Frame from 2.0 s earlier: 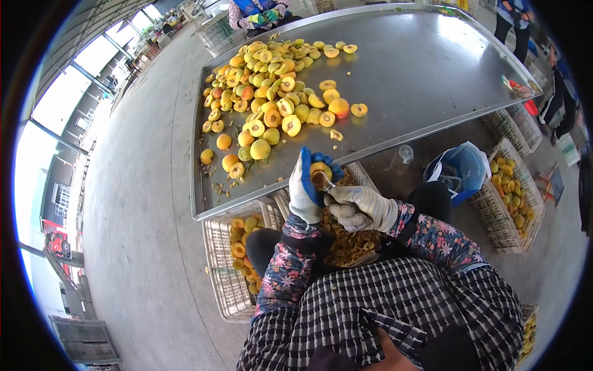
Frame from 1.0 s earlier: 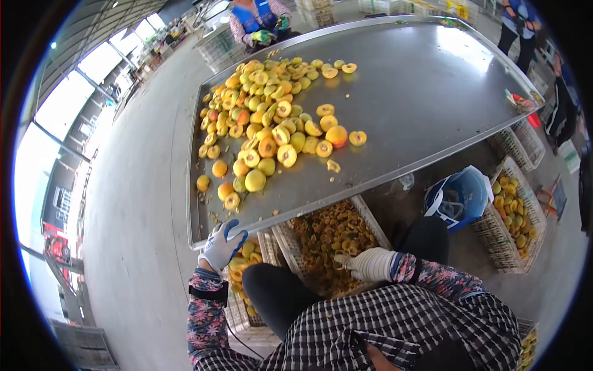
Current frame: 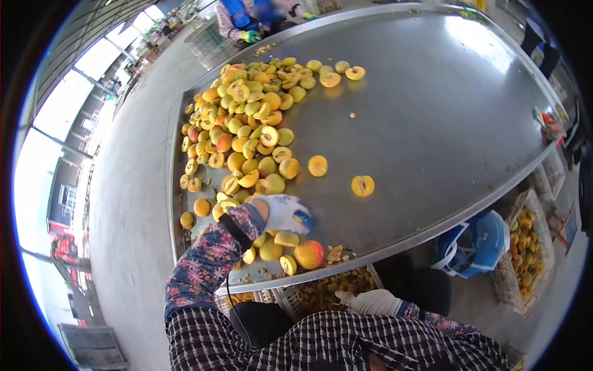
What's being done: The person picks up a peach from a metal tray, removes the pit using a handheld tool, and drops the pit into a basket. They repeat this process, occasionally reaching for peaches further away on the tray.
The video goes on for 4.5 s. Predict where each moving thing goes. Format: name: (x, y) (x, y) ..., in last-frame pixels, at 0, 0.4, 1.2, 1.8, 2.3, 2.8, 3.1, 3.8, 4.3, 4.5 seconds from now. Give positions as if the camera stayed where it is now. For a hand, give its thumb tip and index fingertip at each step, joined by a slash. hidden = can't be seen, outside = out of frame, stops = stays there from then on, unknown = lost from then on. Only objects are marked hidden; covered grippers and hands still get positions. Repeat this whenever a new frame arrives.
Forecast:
metal pitting tool: (337, 299) (334, 300) (334, 297) (335, 294) (321, 305) (295, 309) (292, 324) (303, 327) (287, 347) (292, 341)
large orange-yellow peach half: hidden hidden hidden hidden (234, 219) (277, 312) (274, 327) (287, 328) (284, 333) (290, 324)
bunch of peach halves: hidden (250, 145) (270, 111) (274, 200) (283, 210) stops
left hand: (305, 231)/(311, 215) (358, 214)/(358, 199) (291, 110)/(280, 94) (265, 192)/(267, 180) (208, 206)/(229, 196) (256, 304)/(269, 284) (259, 323)/(262, 305) (273, 318)/(283, 307) (261, 313)/(280, 317) (266, 303)/(285, 307)
right hand: (341, 298)/(351, 307) (338, 302)/(341, 298) (343, 283)/(343, 276) (341, 299)/(339, 287) (334, 316)/(327, 295) (306, 325)/(307, 313) (300, 338)/(302, 322) (309, 338)/(311, 325) (293, 353)/(295, 356) (296, 349)/(296, 350)

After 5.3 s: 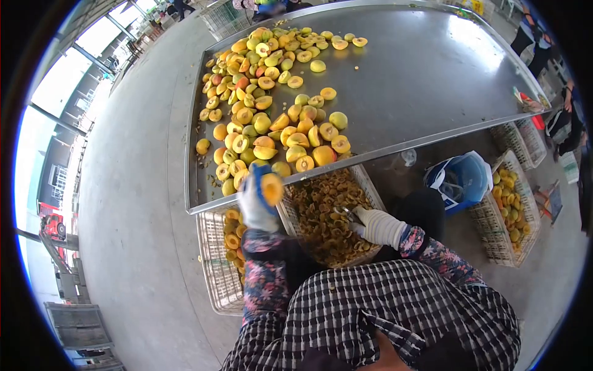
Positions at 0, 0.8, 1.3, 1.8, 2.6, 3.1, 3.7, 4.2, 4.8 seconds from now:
metal pitting tool: (346, 213) (342, 215) (323, 174) (351, 173) (331, 189) (329, 184) (319, 178) (314, 173) (319, 187)
yellow peach half: (281, 170) (283, 149) (310, 170) hidden hidden hidden hidden hidden hidden
large orange peach half: (241, 179) (241, 179) (241, 179) (243, 179) (246, 178) (263, 154) (306, 170) (304, 165) (310, 178)
left hand: (259, 173)/(264, 169) (296, 143)/(286, 135) (288, 168)/(306, 148) (237, 161)/(232, 157) (249, 179)/(233, 173) (259, 150)/(258, 142) (315, 173)/(297, 151) (290, 170)/(293, 147) (289, 155)/(312, 155)
right hand: (350, 225)/(358, 216) (346, 226)/(353, 220) (330, 192)/(332, 173) (350, 189)/(353, 183) (335, 204)/(339, 191) (332, 200)/(334, 188) (320, 196)/(328, 179) (315, 195)/(317, 176) (323, 207)/(317, 194)

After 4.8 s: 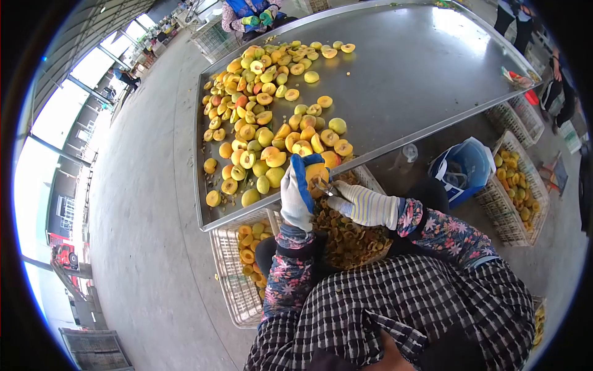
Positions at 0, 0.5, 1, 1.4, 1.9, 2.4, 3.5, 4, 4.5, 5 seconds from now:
metal pitting tool: (325, 188) (325, 194) (332, 193) (332, 195) (337, 195) (354, 226) (313, 185) (323, 197) (324, 200) (327, 206)
large orange peach half: (316, 178) (318, 183) (324, 181) (329, 184) (335, 183) hidden hidden hidden hidden hidden
small yellow-green peach half: (250, 198) (250, 198) (250, 198) (250, 198) (250, 198) (231, 204) (307, 181) (315, 192) (316, 195) (324, 195)
left hand: (293, 160)/(315, 158) (312, 168)/(311, 156) (307, 160)/(325, 165) (318, 165)/(331, 165) (314, 164)/(329, 162) (233, 200)/(231, 201) (277, 176)/(304, 160) (286, 174)/(321, 178) (290, 179)/(311, 175) (314, 180)/(326, 173)
right hand: (331, 206)/(325, 195) (329, 207)/(330, 210) (335, 205)/(337, 195) (333, 209)/(334, 201) (339, 204)/(338, 214) (361, 230)/(355, 217) (322, 198)/(323, 178) (334, 209)/(335, 196) (335, 213)/(334, 202) (334, 205)/(334, 223)

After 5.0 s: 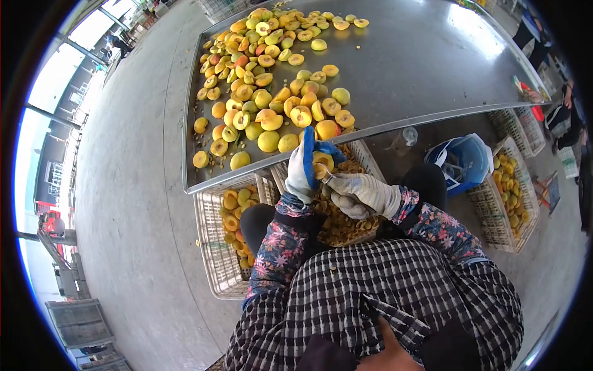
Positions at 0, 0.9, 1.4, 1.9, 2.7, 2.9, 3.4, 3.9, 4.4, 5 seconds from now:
metal pitting tool: (326, 175) (340, 199) (305, 146) (309, 157) (310, 156) (310, 157) (316, 156) (320, 165) (333, 173) (344, 201)
peach half with leaf scrap: (240, 161) (242, 151) (280, 147) (294, 149) (297, 147) (295, 147) (299, 149) (307, 162) (318, 149) hidden
left hand: (315, 145)/(328, 141) (249, 152)/(236, 145) (268, 139)/(280, 128) (267, 146)/(292, 129) (273, 147)/(290, 127) (307, 144)/(291, 126) (264, 133)/(308, 123) (313, 146)/(311, 123) (305, 127)/(317, 127) (252, 137)/(240, 132)
right hand: (334, 175)/(331, 195) (356, 208)/(345, 189) (318, 168)/(319, 145) (318, 177)/(322, 157) (314, 178)/(314, 158) (315, 182)/(312, 157) (318, 168)/(319, 172) (322, 174)/(323, 187) (334, 192)/(334, 188) (354, 207)/(344, 187)

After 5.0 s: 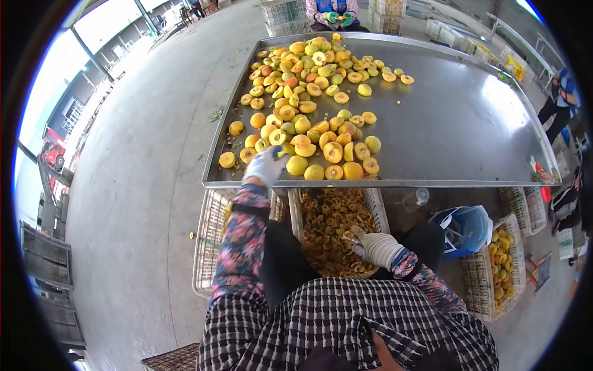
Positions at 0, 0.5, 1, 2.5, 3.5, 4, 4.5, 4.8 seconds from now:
metal pitting tool: (351, 239) (358, 228) (343, 192) (339, 208) (348, 205) (352, 225) (352, 236) (359, 232)
round yellow-green peach half: (297, 165) (293, 159) (335, 187) (332, 198) (347, 197) (312, 194) hidden hidden
pale yellow peach half: hidden hidden (292, 161) (292, 161) (292, 161) (292, 161) (292, 161) (304, 154)
left hand: (288, 157)/(277, 148) (294, 144)/(289, 139) (315, 168)/(341, 168) (317, 167)/(342, 180) (337, 169)/(352, 177) (308, 172)/(312, 173) (288, 156)/(275, 159) (312, 154)/(294, 150)
right hand: (359, 247)/(355, 226) (361, 237)/(362, 219) (347, 208)/(357, 195) (340, 223)/(343, 212) (356, 210)/(345, 227) (356, 237)/(353, 241) (361, 247)/(357, 234) (365, 244)/(366, 220)

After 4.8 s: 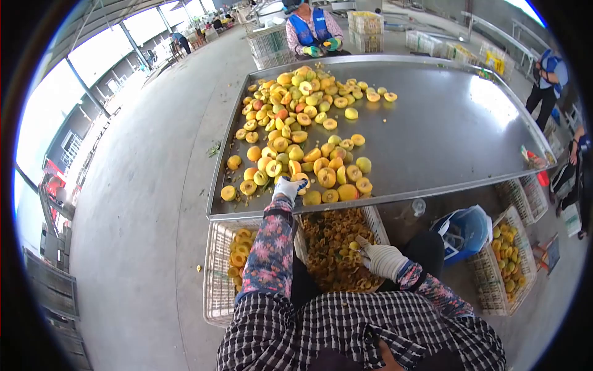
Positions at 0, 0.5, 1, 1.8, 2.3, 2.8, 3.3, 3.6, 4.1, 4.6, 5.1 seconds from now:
metal pitting tool: (359, 249) (350, 224) (337, 213) (343, 230) (342, 235) (341, 229) (354, 257) (354, 252) (355, 243) (335, 208) (339, 224)
pale yellow peach half: (299, 182) (303, 197) (326, 209) (340, 218) (345, 224) (343, 218) hidden hidden hidden hidden hidden
golden peach half: (311, 198) (311, 198) (311, 198) (311, 198) (311, 198) (311, 198) (311, 198) (310, 190) (302, 181) (324, 204) (330, 214)
left hand: (307, 181)/(291, 179) (283, 184)/(302, 176) (300, 194)/(325, 189) (316, 197)/(338, 201) (334, 199)/(349, 215) (318, 192)/(344, 200) (266, 194)/(261, 194) (322, 191)/(317, 182) (292, 172)/(299, 166) (302, 197)/(328, 188) (305, 195)/(336, 197)
right hand: (366, 258)/(364, 237) (356, 238)/(353, 214) (345, 231)/(351, 215) (347, 242)/(350, 234) (346, 248)/(349, 240) (346, 238)/(341, 246) (364, 265)/(356, 249) (363, 260)/(359, 250) (362, 252)/(359, 231) (342, 224)/(346, 210) (341, 240)/(345, 228)

